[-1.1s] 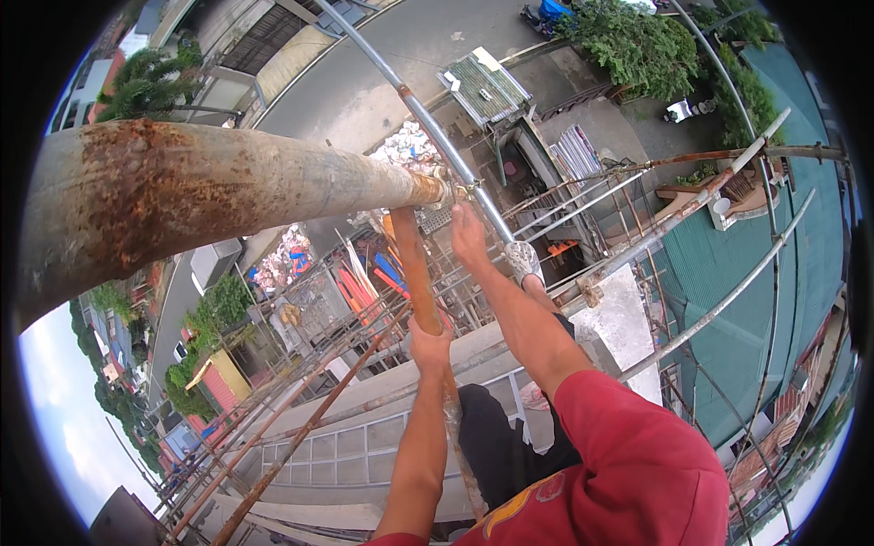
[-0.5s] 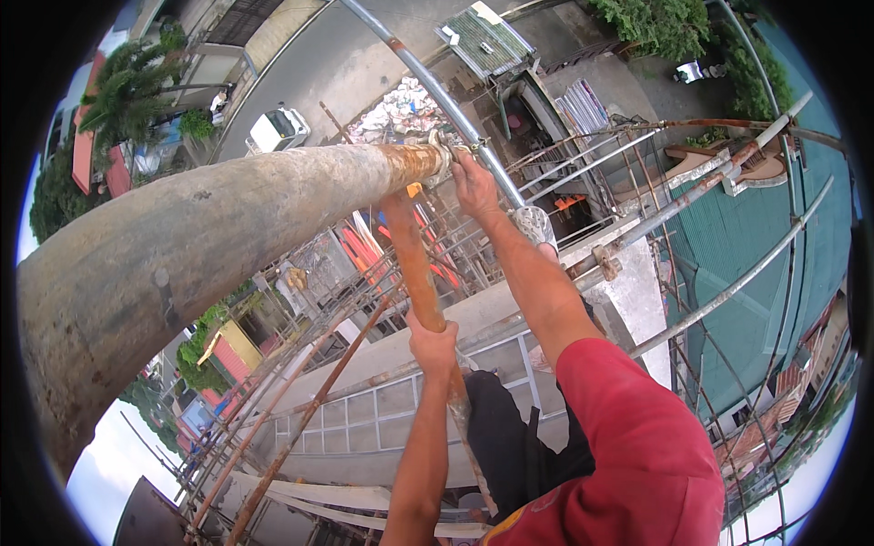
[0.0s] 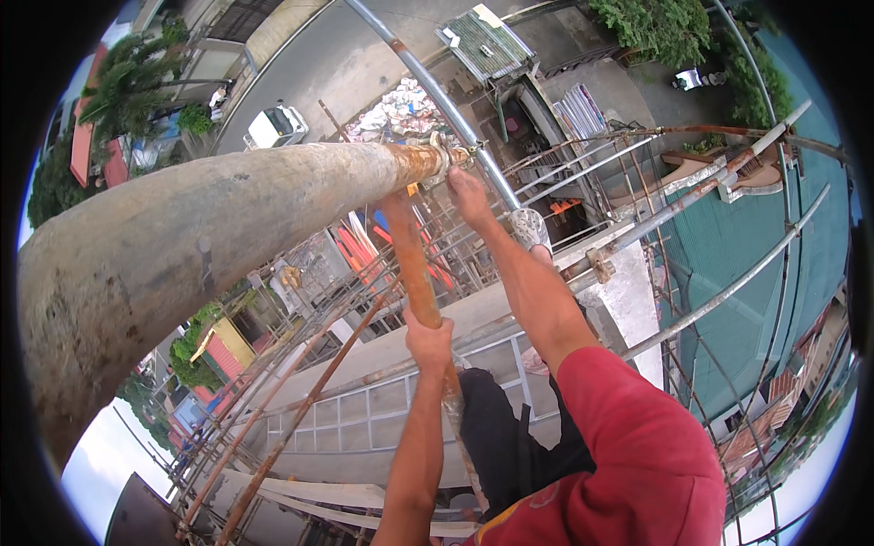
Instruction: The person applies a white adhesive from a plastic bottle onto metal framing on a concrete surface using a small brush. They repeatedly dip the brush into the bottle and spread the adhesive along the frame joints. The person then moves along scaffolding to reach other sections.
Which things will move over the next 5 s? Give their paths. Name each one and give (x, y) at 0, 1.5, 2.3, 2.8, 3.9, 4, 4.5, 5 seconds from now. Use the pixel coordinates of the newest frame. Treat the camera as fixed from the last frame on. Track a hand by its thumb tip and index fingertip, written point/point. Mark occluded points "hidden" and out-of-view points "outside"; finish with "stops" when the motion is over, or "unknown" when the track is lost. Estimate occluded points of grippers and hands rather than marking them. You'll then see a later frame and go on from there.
small metal wrench: (460, 162) (480, 165) (464, 162) (472, 160) (479, 155) (481, 152) (490, 132) (475, 158)
left hand: (446, 319)/(413, 300) (450, 313)/(419, 297) (458, 305)/(424, 288) (458, 304)/(427, 287) (460, 317)/(434, 295) (461, 321)/(434, 299) (459, 311)/(431, 288) (456, 311)/(430, 292)
right hand: (450, 170)/(441, 182) (480, 183)/(471, 184) (462, 176)/(465, 177) (470, 168)/(470, 172) (474, 159)/(479, 157) (470, 142)/(475, 137) (477, 143)/(485, 132) (478, 175)/(482, 183)

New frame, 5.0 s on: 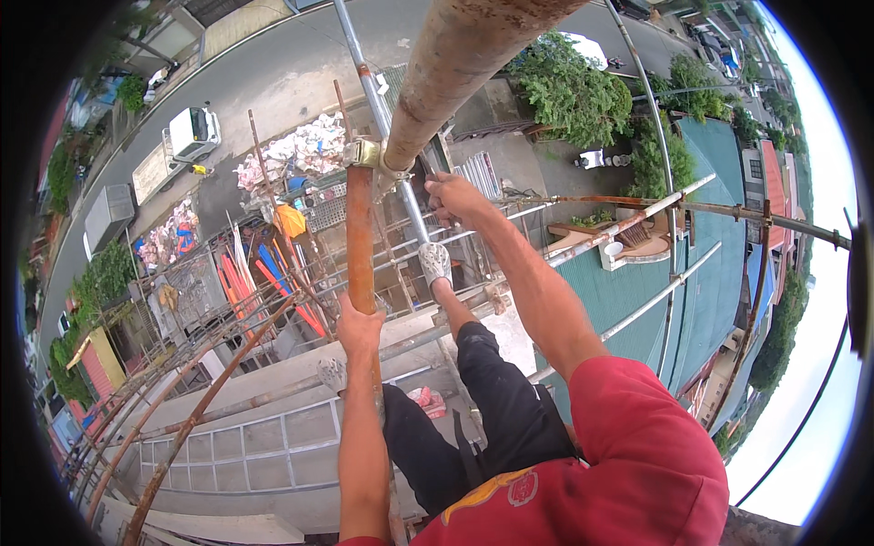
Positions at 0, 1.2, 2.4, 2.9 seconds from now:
small metal wrench: (430, 169) hidden (425, 150) (423, 168)
right hand: (429, 184)/(430, 191) (420, 181)/(424, 170) (423, 169)/(422, 182) (421, 182)/(427, 192)

